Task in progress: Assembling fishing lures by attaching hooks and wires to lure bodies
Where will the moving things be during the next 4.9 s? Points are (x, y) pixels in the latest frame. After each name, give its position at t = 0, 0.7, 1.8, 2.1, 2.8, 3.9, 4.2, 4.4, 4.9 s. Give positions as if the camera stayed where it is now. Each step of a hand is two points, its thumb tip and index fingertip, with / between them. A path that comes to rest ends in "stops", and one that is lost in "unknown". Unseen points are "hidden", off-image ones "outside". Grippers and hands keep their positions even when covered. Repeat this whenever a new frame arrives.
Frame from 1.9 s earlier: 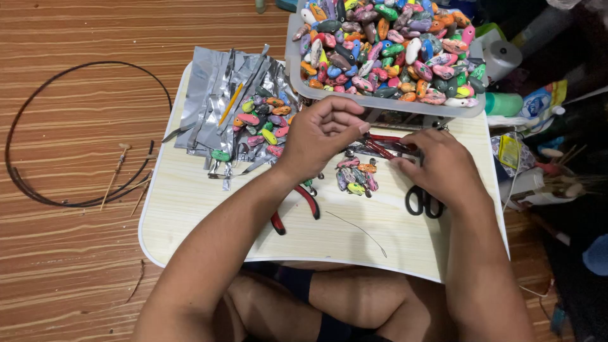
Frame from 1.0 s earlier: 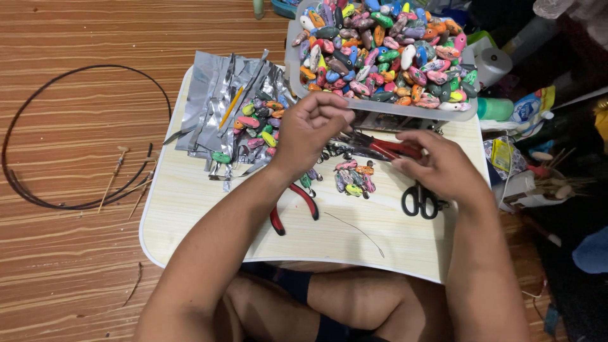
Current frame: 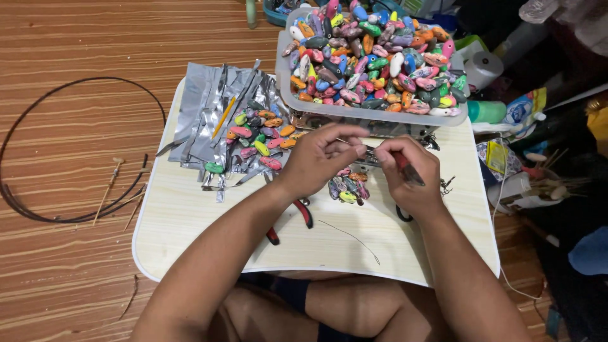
red-handled long-nose pliers: (407, 168) (401, 143) (391, 163) (390, 166) (384, 170) (377, 156) (376, 155) (374, 156) (372, 161)
small dark metal hook: hidden (331, 156) (326, 160) (324, 157) (321, 158) (311, 146) hidden hidden hidden
left hand: (362, 152)/(366, 135) (350, 158)/(365, 138) (350, 159)/(369, 144) (346, 161)/(367, 142) (343, 160)/(363, 147) (338, 142)/(345, 133) (339, 139)/(347, 131) (342, 148)/(349, 136) (349, 157)/(354, 145)
right hand: (378, 153)/(375, 154) (390, 160)/(386, 152) (400, 184)/(392, 169) (397, 184)/(387, 166) (382, 188)/(377, 178) (380, 173)/(379, 146) (383, 172)/(380, 147) (379, 160)/(381, 143) (361, 172)/(366, 166)

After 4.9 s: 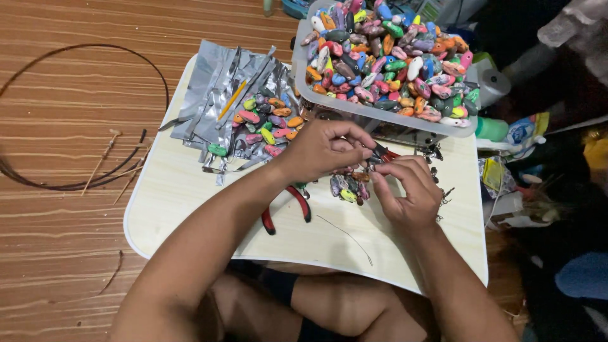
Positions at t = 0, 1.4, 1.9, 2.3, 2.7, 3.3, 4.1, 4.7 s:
short thin wire: (348, 235) (348, 219) (365, 217) (366, 225) (369, 195) (375, 131) hidden hidden
left hand: (362, 156)/(368, 145) (343, 131)/(341, 120) (343, 131)/(340, 120) (342, 134)/(341, 124) (345, 133)/(342, 119) (345, 131)/(352, 119) (338, 138)/(345, 126) (333, 141)/(342, 123)
right hand: (373, 172)/(378, 167) (353, 221)/(344, 219) (395, 227)/(396, 215) (389, 226)/(392, 227) (402, 215)/(397, 209) (398, 144)/(400, 132) (398, 197)/(376, 189) (372, 198)/(357, 192)

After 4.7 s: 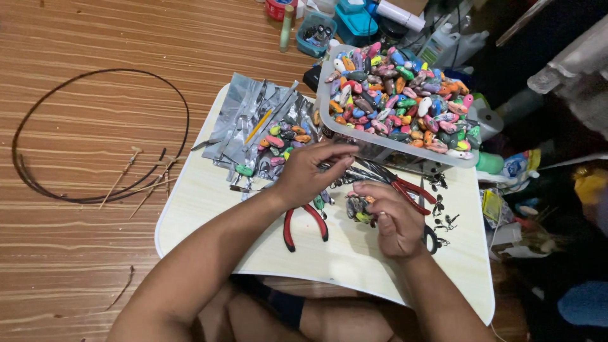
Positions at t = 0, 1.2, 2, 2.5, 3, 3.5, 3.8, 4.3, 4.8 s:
short thin wire: hidden (365, 180) (369, 182) (365, 189) (373, 188) (381, 166) (384, 167) (373, 164) (369, 160)
left hand: (346, 162)/(355, 147) (356, 185)/(359, 156) (362, 186)/(367, 166) (359, 183)/(360, 184) (369, 192)/(370, 184) (356, 172)/(355, 168) (348, 162)/(352, 146) (312, 162)/(316, 147) (329, 184)/(329, 177)
right hand: (382, 214)/(367, 208) (369, 183)/(370, 178) (377, 185)/(377, 182) (371, 193)/(372, 187) (375, 189)/(377, 182) (402, 178)/(404, 174) (427, 180)/(432, 181) (409, 173)/(413, 166) (402, 171)/(405, 164)

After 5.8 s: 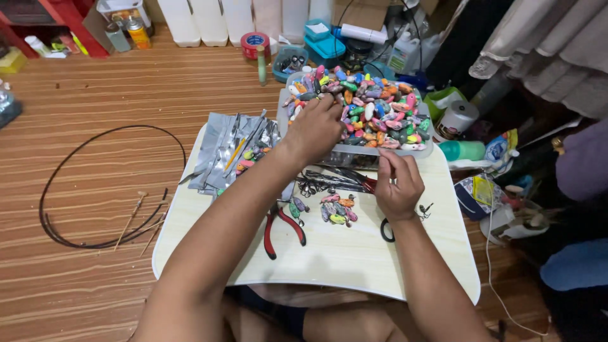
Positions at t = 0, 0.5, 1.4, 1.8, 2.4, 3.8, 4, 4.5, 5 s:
pale pink marbled lure body: hidden (318, 162) (315, 170) (329, 181) (325, 196) (336, 201) (333, 191) stops
left hand: (343, 127)/(339, 126) (321, 167)/(312, 160) (314, 186)/(317, 156) (319, 183)/(321, 171) (320, 206)/(314, 204) (321, 206)/(318, 209) (312, 193)/(308, 198) (321, 198)/(319, 202) (325, 200)/(329, 187)
right hand: (383, 155)/(381, 149) (357, 163)/(355, 157) (351, 177)/(346, 169) (324, 191)/(327, 177) (326, 202)/(328, 198) (340, 206)/(337, 207) (353, 194)/(351, 190) (332, 207)/(332, 198) (341, 200)/(337, 192)

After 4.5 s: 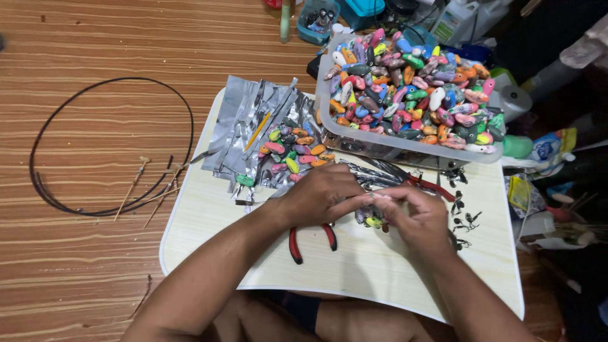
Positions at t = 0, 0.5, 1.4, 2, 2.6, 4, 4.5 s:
left hand: (368, 199)/(362, 202) (371, 201)/(378, 187) (373, 211)/(373, 205) (374, 204)/(369, 198) (373, 215)/(369, 197) (369, 200)/(381, 183) (369, 203)/(381, 186)
right hand: (373, 207)/(373, 197) (383, 199)/(377, 188) (384, 204)/(377, 206) (383, 205)/(379, 196) (375, 210)/(376, 194) (377, 214)/(385, 188) (381, 203)/(387, 189)

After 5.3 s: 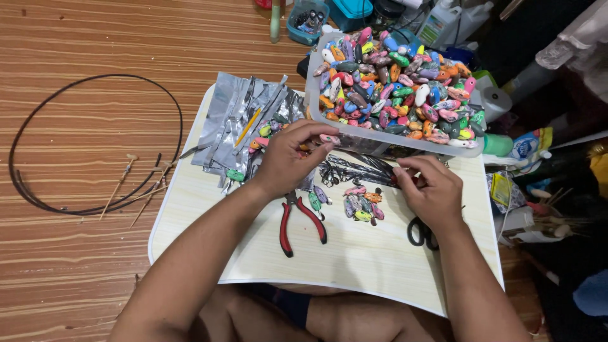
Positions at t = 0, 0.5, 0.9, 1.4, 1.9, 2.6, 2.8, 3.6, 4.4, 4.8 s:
pale pink marbled lure body: (330, 140) (316, 174) stops
bright pink lure body: (262, 142) hidden hidden hidden (287, 137) (252, 105) (248, 103) hidden hidden hidden
left hand: (335, 149)/(338, 131) (317, 175)/(318, 170) (318, 169)/(320, 161) (288, 155)/(289, 151) (295, 140)/(296, 132) (262, 94)/(259, 92) (262, 93)/(261, 92) (299, 142)/(299, 132) (296, 145)/(300, 130) (300, 136)/(298, 131)

